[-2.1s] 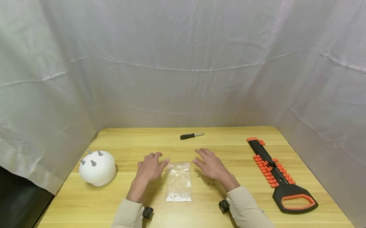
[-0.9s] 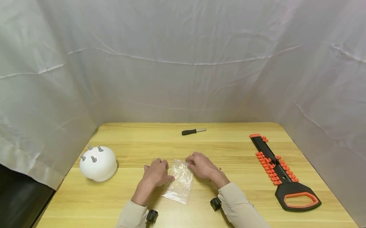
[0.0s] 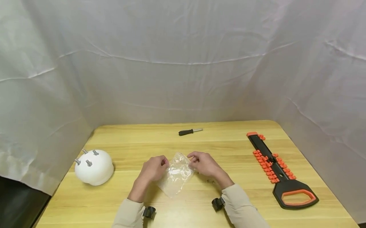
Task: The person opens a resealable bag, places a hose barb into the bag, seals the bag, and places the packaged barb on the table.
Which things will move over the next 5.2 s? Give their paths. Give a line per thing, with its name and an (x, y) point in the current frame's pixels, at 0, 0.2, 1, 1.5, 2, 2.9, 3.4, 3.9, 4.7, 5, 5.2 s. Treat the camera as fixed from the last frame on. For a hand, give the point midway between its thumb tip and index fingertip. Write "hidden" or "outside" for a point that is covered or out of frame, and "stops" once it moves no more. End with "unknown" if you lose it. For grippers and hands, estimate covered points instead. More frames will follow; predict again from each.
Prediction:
clear resealable plastic bag: (176, 175) (176, 173) (176, 169) (169, 168) (163, 168) (164, 167) (172, 169) (176, 170) (179, 168) stops
left hand: (168, 165) (169, 162) (174, 156) (185, 167) (189, 174) (182, 168) (182, 169) (179, 168) (175, 165) (177, 165) (179, 167)

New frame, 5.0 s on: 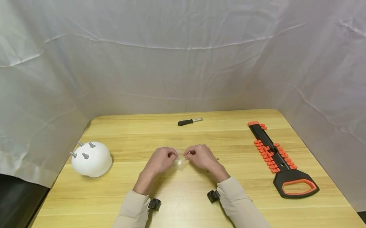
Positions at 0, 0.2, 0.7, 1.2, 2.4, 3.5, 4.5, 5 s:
small metal hose barb: hidden hidden hidden hidden hidden (205, 161) (194, 157) (187, 160)
left hand: (177, 157) (179, 159) (177, 156) (186, 154) (188, 157) (187, 159) stops
right hand: (186, 155) (186, 156) (190, 157) (190, 157) (198, 155) (206, 160) (196, 158) (189, 161)

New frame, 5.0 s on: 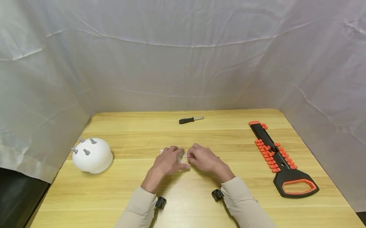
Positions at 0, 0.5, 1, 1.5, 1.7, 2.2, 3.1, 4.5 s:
small metal hose barb: hidden hidden hidden hidden hidden (219, 159) (219, 159) (187, 160)
right hand: (190, 159) (194, 156) (205, 153) (212, 154) (215, 154) (219, 158) (221, 158) (189, 162)

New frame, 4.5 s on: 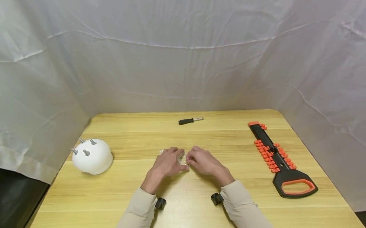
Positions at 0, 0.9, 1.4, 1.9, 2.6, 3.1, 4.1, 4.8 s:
small metal hose barb: (198, 162) (198, 162) (198, 162) (198, 162) (189, 158) hidden hidden hidden
right hand: (188, 162) (200, 160) (199, 163) (200, 163) (191, 159) (186, 163) (194, 161) (205, 164)

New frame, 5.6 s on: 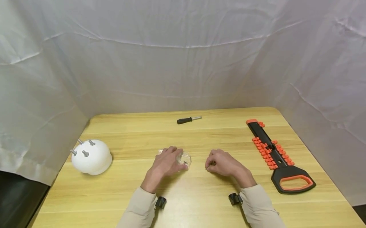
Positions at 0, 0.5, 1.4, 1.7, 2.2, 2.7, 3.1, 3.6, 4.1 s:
small metal hose barb: (206, 168) (204, 165) (189, 159) (187, 161) hidden hidden hidden hidden hidden
right hand: (208, 170) (205, 165) (191, 160) (189, 161) (198, 157) (205, 158) (208, 162) (209, 164) (207, 162)

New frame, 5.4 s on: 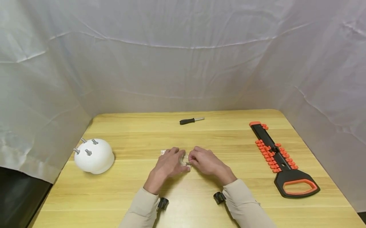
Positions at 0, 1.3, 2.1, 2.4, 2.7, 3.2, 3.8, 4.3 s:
small metal hose barb: hidden (215, 171) (215, 171) (215, 171) (214, 170) (204, 163) (191, 161) hidden
right hand: (191, 162) (211, 160) (215, 166) (216, 167) (214, 165) (205, 161) (192, 162) (194, 160)

